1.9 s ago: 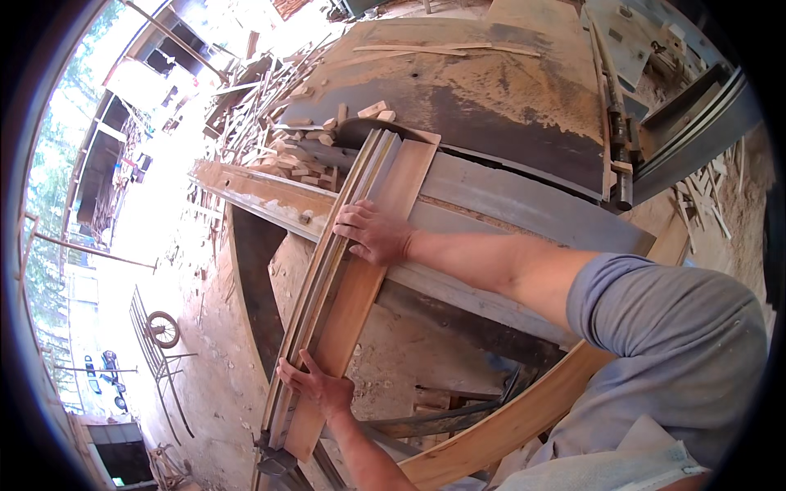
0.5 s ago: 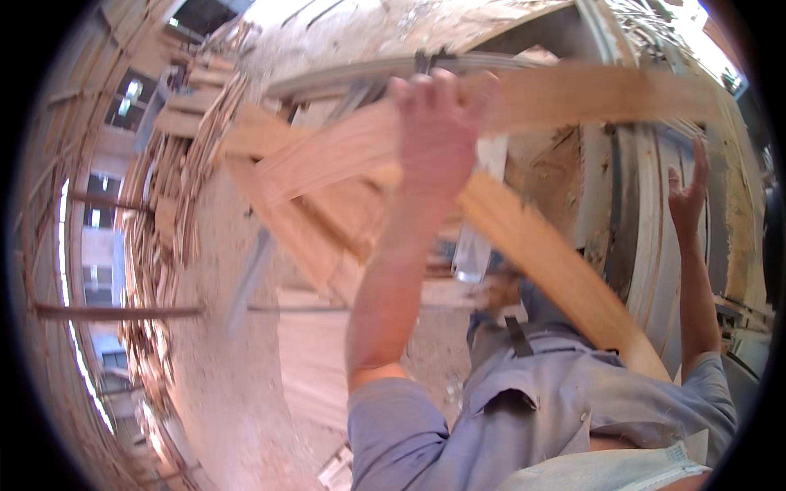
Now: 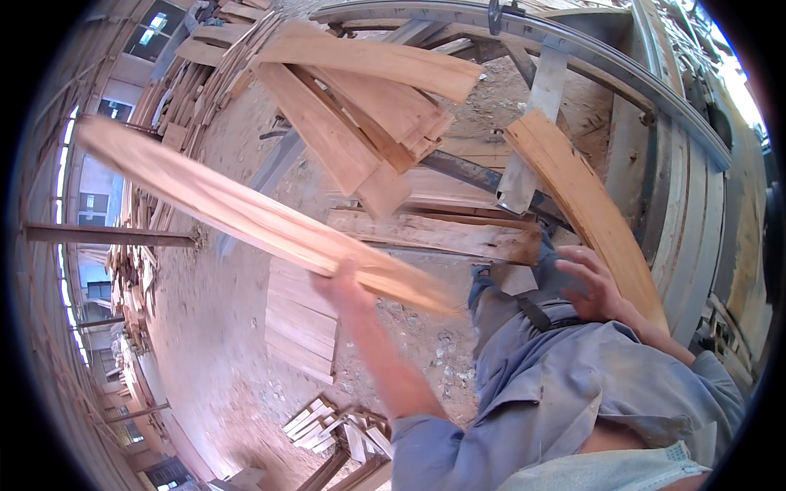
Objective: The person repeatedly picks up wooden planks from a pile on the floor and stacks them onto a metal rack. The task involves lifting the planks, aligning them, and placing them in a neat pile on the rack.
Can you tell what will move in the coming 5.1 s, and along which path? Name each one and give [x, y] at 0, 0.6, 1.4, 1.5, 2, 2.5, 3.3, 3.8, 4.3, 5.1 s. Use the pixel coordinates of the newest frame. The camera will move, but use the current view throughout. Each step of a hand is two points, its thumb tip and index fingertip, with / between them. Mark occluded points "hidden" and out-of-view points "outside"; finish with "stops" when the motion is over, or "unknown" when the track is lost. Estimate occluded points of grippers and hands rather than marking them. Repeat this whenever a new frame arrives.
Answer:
reddish streaked wooden plank: [264, 221] [425, 244] [505, 182] stops
smooth golden wooden plank: [589, 209] [589, 209] [601, 243] [607, 230] [615, 141] [614, 104] [636, 121] [630, 100] [630, 97] [599, 94]
sliding saw carriage with long metal fence: [583, 52] [583, 52] [583, 52] [583, 52] [583, 52] [583, 52] [656, 94] [652, 77] [652, 73] [616, 56]
black metal flip stop: [495, 17] [495, 17] [495, 17] [495, 17] [470, 22] [461, 17] [494, 10] stops
left hand: [353, 261]/[321, 238] [436, 249]/[430, 243] [514, 108]/[504, 87] [504, 78]/[485, 56] [474, 32]/[461, 30] [460, 17]/[452, 20] [599, 76]/[597, 44] [593, 57]/[591, 29] [594, 57]/[592, 29] [592, 92]/[588, 92]
right hand: [568, 298]/[560, 263] [526, 283]/[501, 260] [617, 312]/[635, 261] [627, 291]/[641, 241] [630, 168]/[632, 145] [623, 118]/[623, 108] [668, 125]/[671, 131] [665, 102]/[668, 107] [666, 104]/[668, 107] [664, 125]/[666, 118]

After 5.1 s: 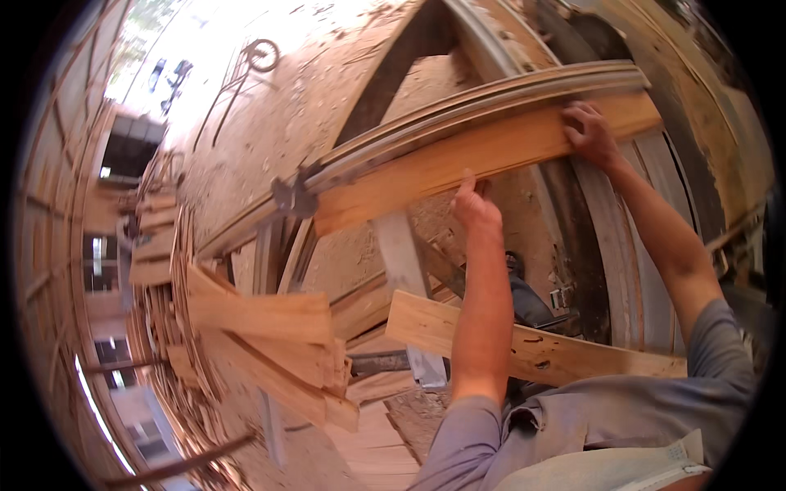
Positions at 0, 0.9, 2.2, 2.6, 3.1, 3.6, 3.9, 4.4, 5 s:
smooth golden wooden plank: [479, 150] [631, 63] [526, 139] [542, 124] [522, 97] [523, 100] [527, 110] [541, 146] [505, 266]
sliding saw carriage with long metal fence: [454, 113] [454, 113] [506, 98] [516, 83] [501, 63] [495, 70] [496, 77] [503, 103] [463, 113]
left hand: [465, 170]/[463, 168] [650, 168]/[637, 89] [438, 177]/[463, 149] [432, 176]/[454, 140] [421, 146]/[441, 112] [425, 150]/[445, 119] [427, 160]/[449, 129] [437, 193]/[461, 155] [393, 336]/[425, 300]

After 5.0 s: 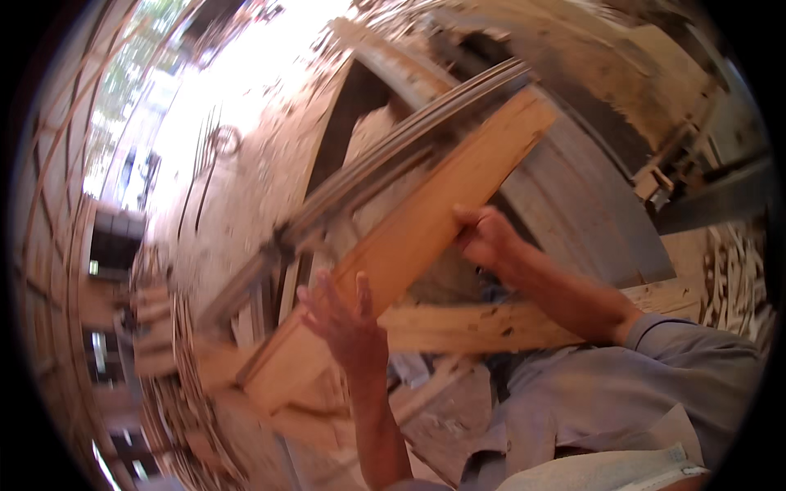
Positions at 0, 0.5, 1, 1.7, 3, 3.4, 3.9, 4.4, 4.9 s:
smooth golden wooden plank: [411, 239] [250, 468] [413, 439] [428, 399] stops
wooden plank with dark knots: [504, 329] [504, 329] [504, 329] [504, 329] [426, 215] [426, 207] [432, 174] [444, 159] [431, 140]
sliding saw carriage with long metal fence: [387, 147] [387, 147] [387, 147] [387, 147] [387, 147] [387, 147] [387, 147] [416, 135] [410, 118]
left hand: [353, 318]/[357, 272] [344, 482]/[325, 468] [420, 438]/[425, 426] [446, 389]/[446, 386] [283, 296]/[264, 301] [277, 247]/[271, 250] [276, 244]/[261, 244] [375, 180]/[345, 160] [371, 166]/[345, 141]
right hand: [456, 206]/[444, 200] [332, 464]/[307, 451] [507, 378]/[502, 363] [470, 379]/[442, 377] [439, 226]/[403, 221] [453, 217]/[436, 203] [436, 188]/[426, 173] [453, 136]/[449, 108] [433, 118]/[432, 95]

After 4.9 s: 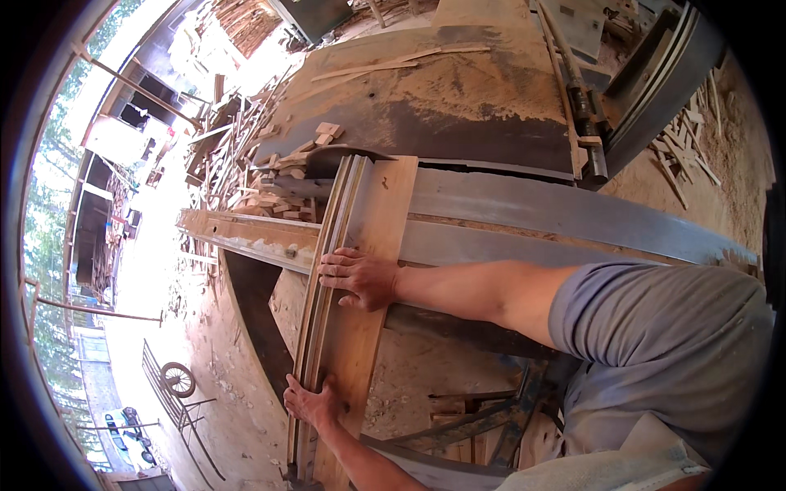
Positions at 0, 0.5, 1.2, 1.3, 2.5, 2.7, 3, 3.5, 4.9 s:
wooden plank with dark knots: [359, 317] [344, 317] [387, 358] [383, 365] [373, 334] [399, 356] [390, 363] [385, 370] [346, 321]
sliding saw carriage with long metal fence: [319, 304] [306, 305] [331, 368] [335, 397] [335, 397] [335, 397] [335, 397] [338, 383] [303, 313]
left hand: [330, 381]/[287, 377] [316, 375]/[276, 370] [390, 407]/[378, 422] [396, 408]/[389, 418] [427, 371]/[368, 380] [404, 392]/[378, 376] [387, 406]/[370, 384] [385, 418]/[355, 395] [359, 379]/[303, 355]
right hand: [345, 303]/[323, 282] [329, 297]/[308, 278] [381, 292]/[356, 275] [383, 290]/[357, 273] [359, 195]/[347, 188] [417, 275]/[410, 268] [430, 314]/[424, 316] [382, 279]/[355, 264] [336, 280]/[311, 262]

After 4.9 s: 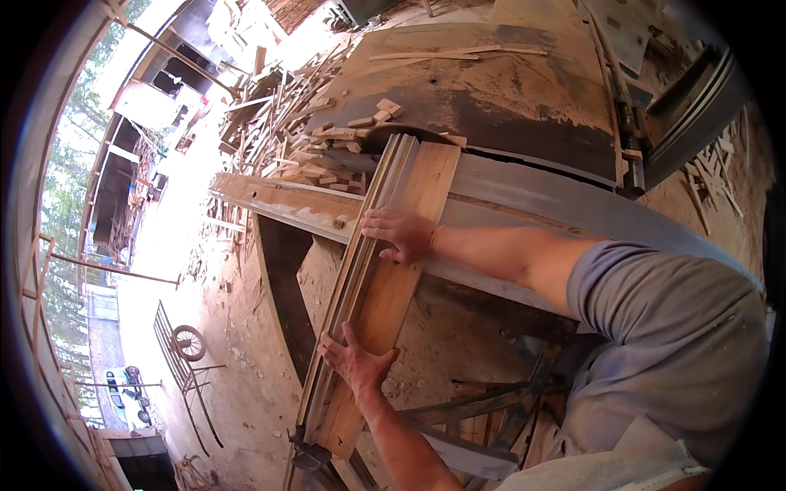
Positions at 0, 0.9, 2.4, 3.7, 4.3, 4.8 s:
wooden plank with dark knots: [391, 295] [438, 367] outside [529, 472] [521, 482] [521, 482]
sliding saw carriage with long metal fence: [350, 282] [376, 364] stops
left hand: [396, 353]/[343, 325] [450, 351]/[437, 335] [593, 473]/[583, 471] [639, 437]/[632, 439] [644, 441]/[635, 449] [642, 456]/[637, 460]
right hand: [387, 253]/[365, 232] [609, 383]/[597, 365] [633, 459]/[601, 474] [548, 434]/[519, 451] [563, 448]/[550, 464] [570, 431]/[557, 442]

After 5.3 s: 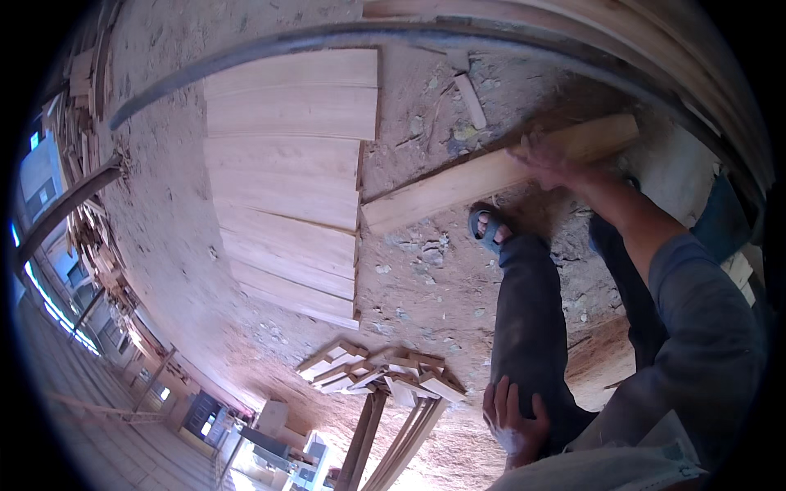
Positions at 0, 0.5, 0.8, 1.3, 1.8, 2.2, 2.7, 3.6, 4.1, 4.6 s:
smooth golden wooden plank: [497, 172] [616, 268] [766, 238] hidden hidden hidden hidden hidden hidden hidden
left hand: [535, 396]/[516, 387] [554, 376]/[538, 360] [563, 369]/[548, 353] unknown
right hand: [539, 183]/[511, 155] [615, 302]/[593, 235] [742, 289]/[742, 191] unknown

